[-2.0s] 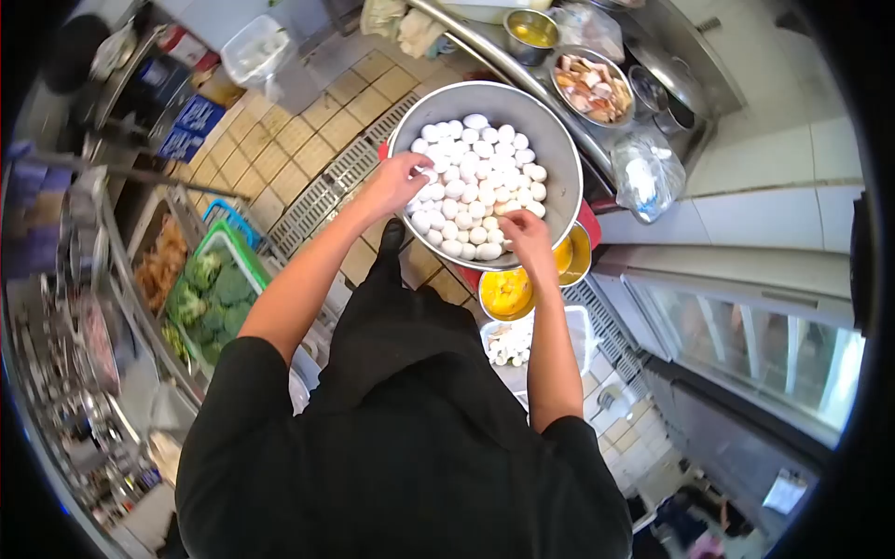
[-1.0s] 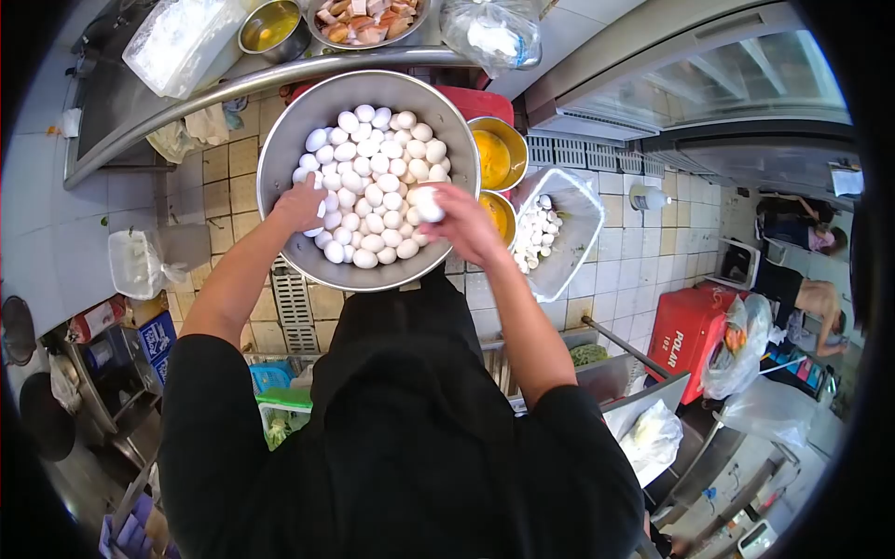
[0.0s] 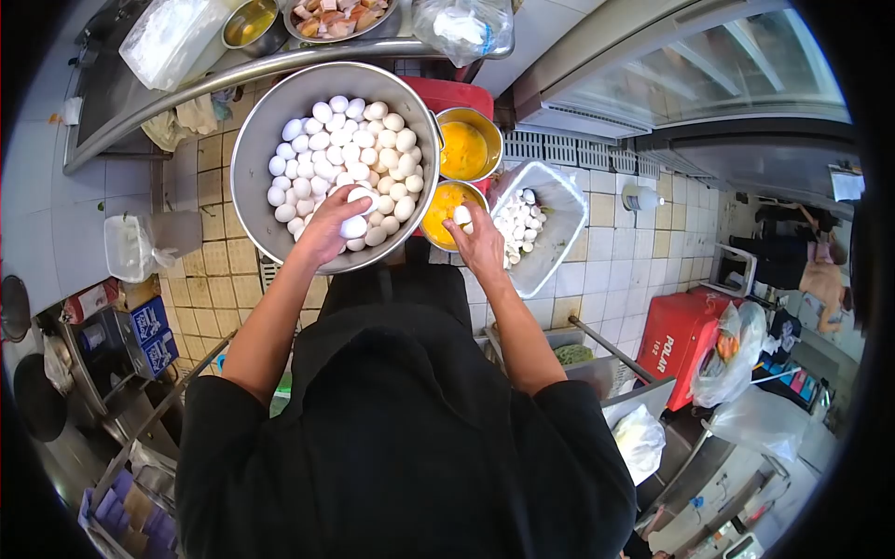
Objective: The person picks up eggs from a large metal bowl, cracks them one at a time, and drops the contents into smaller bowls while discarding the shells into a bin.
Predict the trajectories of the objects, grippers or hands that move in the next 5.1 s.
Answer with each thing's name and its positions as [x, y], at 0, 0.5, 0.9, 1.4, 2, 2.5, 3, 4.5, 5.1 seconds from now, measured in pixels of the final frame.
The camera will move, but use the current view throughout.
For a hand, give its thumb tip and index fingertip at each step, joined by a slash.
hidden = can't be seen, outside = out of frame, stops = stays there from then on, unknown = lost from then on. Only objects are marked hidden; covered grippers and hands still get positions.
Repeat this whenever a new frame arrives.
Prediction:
white egg: [463, 215] [510, 227] hidden hidden hidden hidden hidden hidden hidden
white egg: [361, 200] [401, 208] [441, 202] [450, 208] [481, 221] hidden hidden hidden hidden
white egg: [352, 226] [374, 207] [392, 192] [342, 208] [373, 214] [426, 209] [455, 214] hidden hidden
white egg: hidden hidden hidden [343, 234] [364, 241] [352, 238] [340, 235] [460, 214] [490, 221]
left hand: [368, 200]/[369, 189] [417, 229]/[401, 192] [412, 217]/[402, 187] [349, 212]/[348, 197] [372, 216]/[377, 203] [427, 218]/[419, 175] [343, 213]/[345, 210] [348, 223]/[348, 218] [364, 252]/[356, 238]
right hand: [448, 224]/[469, 204] [505, 232]/[526, 212] [442, 208]/[435, 190] [438, 214]/[453, 190] [465, 228]/[486, 206] [415, 226]/[426, 191] [441, 221]/[457, 200] [445, 219]/[462, 201] [473, 224]/[494, 206]

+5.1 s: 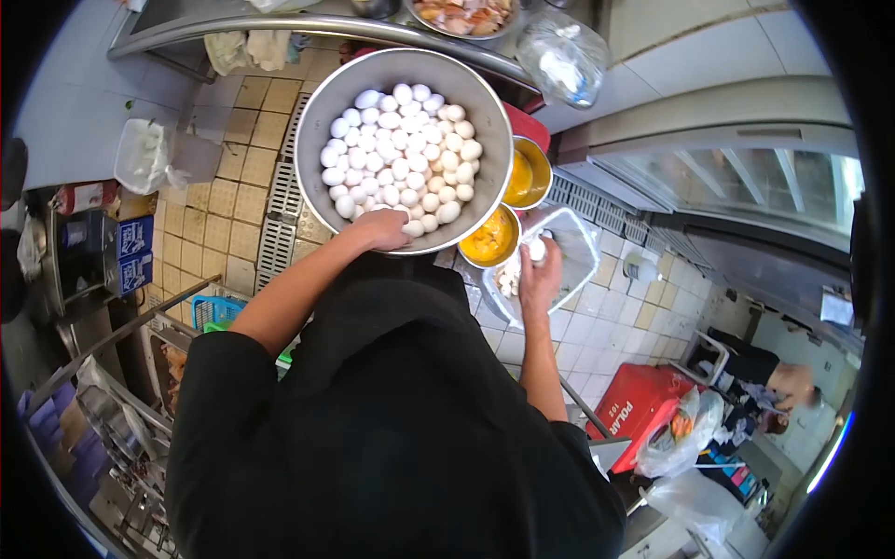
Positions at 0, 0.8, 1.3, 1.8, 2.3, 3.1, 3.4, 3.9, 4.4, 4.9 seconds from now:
white egg: hidden hidden hidden [494, 208] [492, 212] [517, 241] [548, 257] hidden hidden hidden
white egg: hidden hidden hidden hidden hidden [443, 209] [451, 208] [513, 212] [514, 235] [520, 243]
left hand: [407, 240]/[400, 224] [350, 215]/[359, 186] [344, 220]/[364, 185] [352, 219]/[356, 201] [352, 219]/[349, 196] [441, 194]/[443, 213] [447, 188]/[453, 215] [441, 179]/[445, 211] [415, 211]/[425, 209] [425, 202]/[435, 196]
right hand: [521, 248]/[543, 238] [362, 227]/[364, 213] [384, 235]/[385, 227] [501, 214]/[495, 186] [480, 220]/[500, 200] [504, 241]/[523, 228] [531, 256]/[559, 240] [497, 214]/[508, 198] [500, 235]/[518, 224] [507, 243]/[528, 230]

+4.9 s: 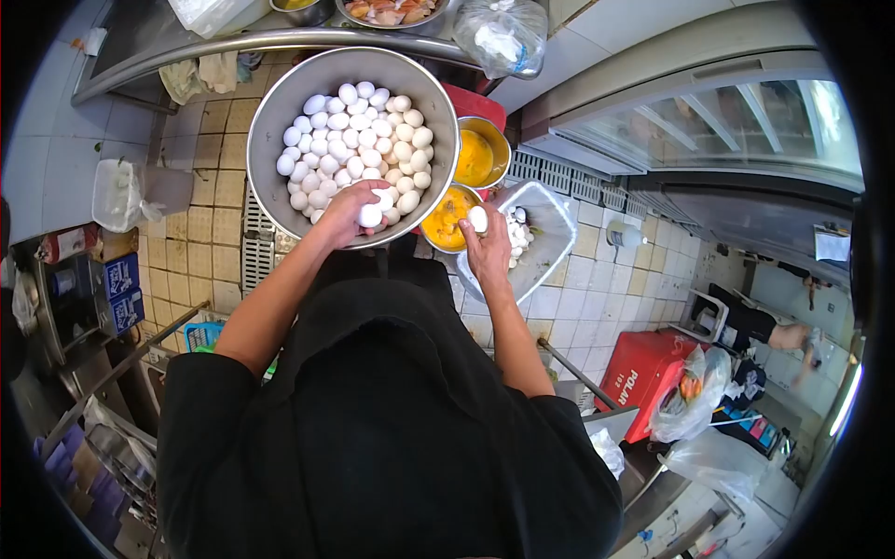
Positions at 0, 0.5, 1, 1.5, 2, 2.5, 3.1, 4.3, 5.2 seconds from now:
white egg: [369, 215] [441, 212] [457, 209] [473, 217] [491, 231] hidden hidden hidden hidden
white egg: [382, 200] [411, 221] [359, 216] [360, 217] [420, 198] [450, 203] [480, 215] hidden hidden
left hand: [376, 193]/[386, 186] [445, 190]/[431, 203] [373, 185]/[375, 197] [372, 192]/[372, 203] [421, 187]/[418, 191] [379, 179]/[378, 195] [373, 233]/[359, 228] [348, 151]/[346, 120] [344, 148]/[350, 136]
right hand: [463, 222]/[484, 205] [425, 222]/[439, 184] [443, 213]/[459, 190] [460, 220]/[478, 206] [466, 232]/[495, 198] [436, 214]/[451, 191] [467, 220]/[490, 205] [361, 161]/[365, 127] [395, 142]/[375, 155]

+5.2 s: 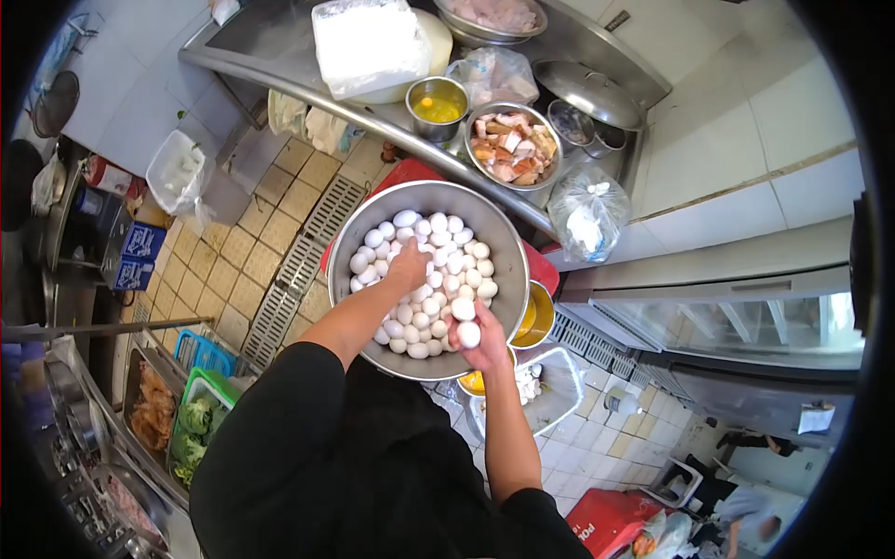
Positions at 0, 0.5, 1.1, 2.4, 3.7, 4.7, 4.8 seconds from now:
white egg: [463, 309] [528, 358] [515, 372] hidden hidden hidden hidden
white egg: [468, 334] [518, 381] hidden [513, 366] hidden hidden hidden
white egg: hidden hidden [428, 296] [441, 331] [500, 368] [527, 394] [535, 399]
white egg: hidden hidden [419, 316] [422, 350] [469, 373] [462, 346] [468, 348]
left hand: [419, 274]/[427, 263] [420, 275]/[432, 259] [436, 304]/[431, 289] [445, 334]/[440, 327] [509, 369]/[494, 370] [458, 346]/[469, 339] [467, 350]/[477, 340]
right hand: [477, 302]/[455, 306] [524, 365]/[527, 344] [503, 372]/[518, 360] [500, 369]/[510, 353] [491, 382]/[514, 354] [512, 393]/[533, 382] [522, 400]/[545, 389]

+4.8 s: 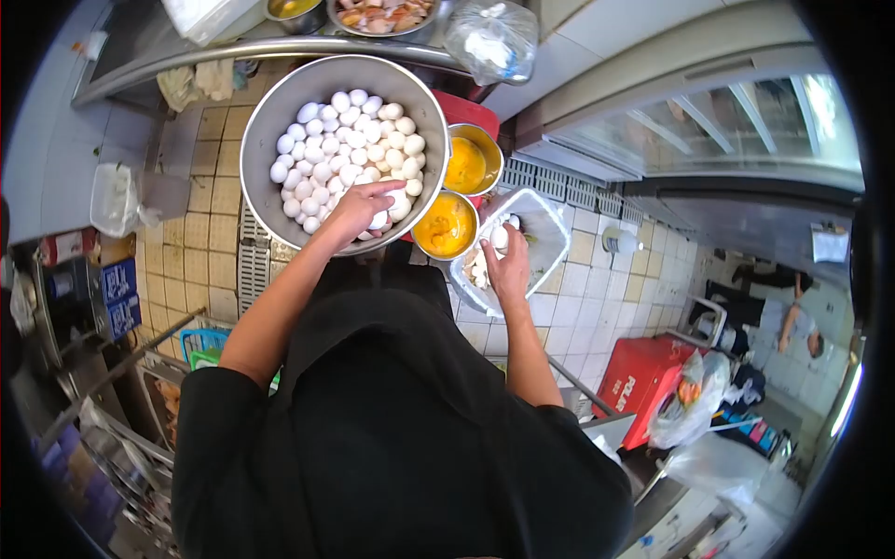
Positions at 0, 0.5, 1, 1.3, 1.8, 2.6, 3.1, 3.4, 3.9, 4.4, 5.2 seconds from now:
smaller steel bowl of cracked eggs: [445, 225] [445, 225] [445, 225] [445, 225] [445, 225] [456, 204] [467, 145] stops
larger steel bowl of cracked eggs: [471, 159] [471, 159] [471, 159] [471, 159] [471, 159] [545, 159] [515, 237] [485, 239] [458, 209] stops
white egg: [396, 200] [433, 203] [464, 228] [468, 226] [512, 220] hidden hidden hidden hidden hidden hidden
white egg: [378, 219] [400, 212] [349, 228] [383, 236] [421, 279] [434, 247] [461, 191] [422, 247] [447, 264] [454, 201] [476, 212]
left hand: [394, 201]/[403, 189] [426, 185]/[412, 172] [364, 203]/[364, 203] [404, 216]/[404, 213] [446, 271]/[439, 275] [433, 228]/[433, 232] [453, 173]/[457, 177] [426, 216]/[421, 222] [455, 261]/[451, 256] [396, 191]/[392, 197] [378, 233]/[367, 227]
right hand: [485, 243]/[507, 224] [420, 214]/[437, 189] [449, 230]/[468, 216] [455, 231]/[475, 217] [502, 215]/[518, 216] [552, 195]/[559, 187] [521, 272]/[529, 261] [497, 268]/[501, 259] [482, 238]/[496, 234] [437, 211]/[454, 189] [465, 217]/[479, 204]

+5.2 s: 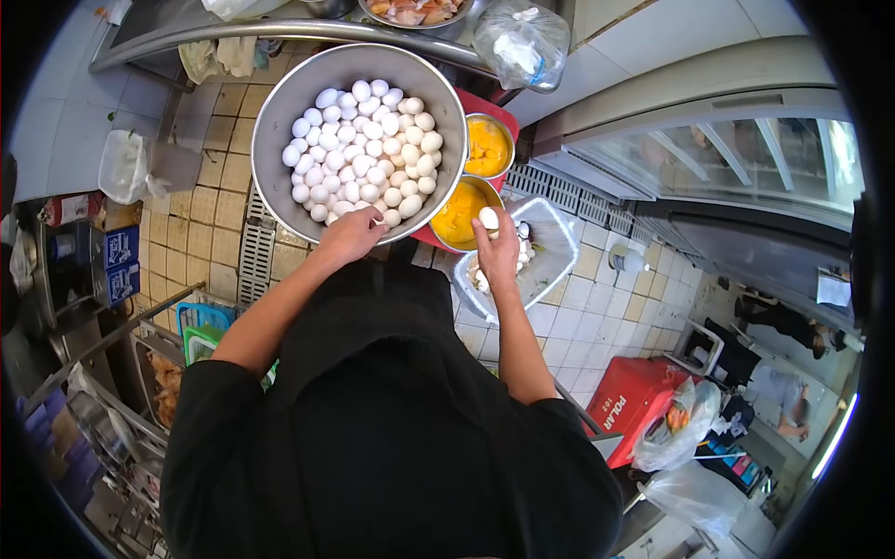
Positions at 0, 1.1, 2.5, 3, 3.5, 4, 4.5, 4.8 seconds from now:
white egg: hidden hidden [478, 193] [481, 211] [518, 236] hidden hidden hidden
white egg: hidden hidden hidden hidden hidden [494, 224] [482, 204] [486, 213]
handful of white eggs: hidden hidden [301, 144] [338, 168] [360, 193] [373, 192] [385, 197] [409, 198]
left hand: [386, 229]/[376, 222] [309, 149]/[307, 128] [306, 162]/[301, 145] [347, 155]/[340, 153] [374, 180]/[372, 181] [381, 177]/[378, 179] [387, 185]/[380, 186] [410, 183]/[402, 185]
right hand: [476, 222]/[492, 210] [361, 177]/[359, 159] [463, 200]/[479, 182] [467, 215]/[484, 198] [503, 237]/[526, 223] [482, 225]/[484, 216] [465, 205]/[484, 190] [469, 213]/[490, 199]

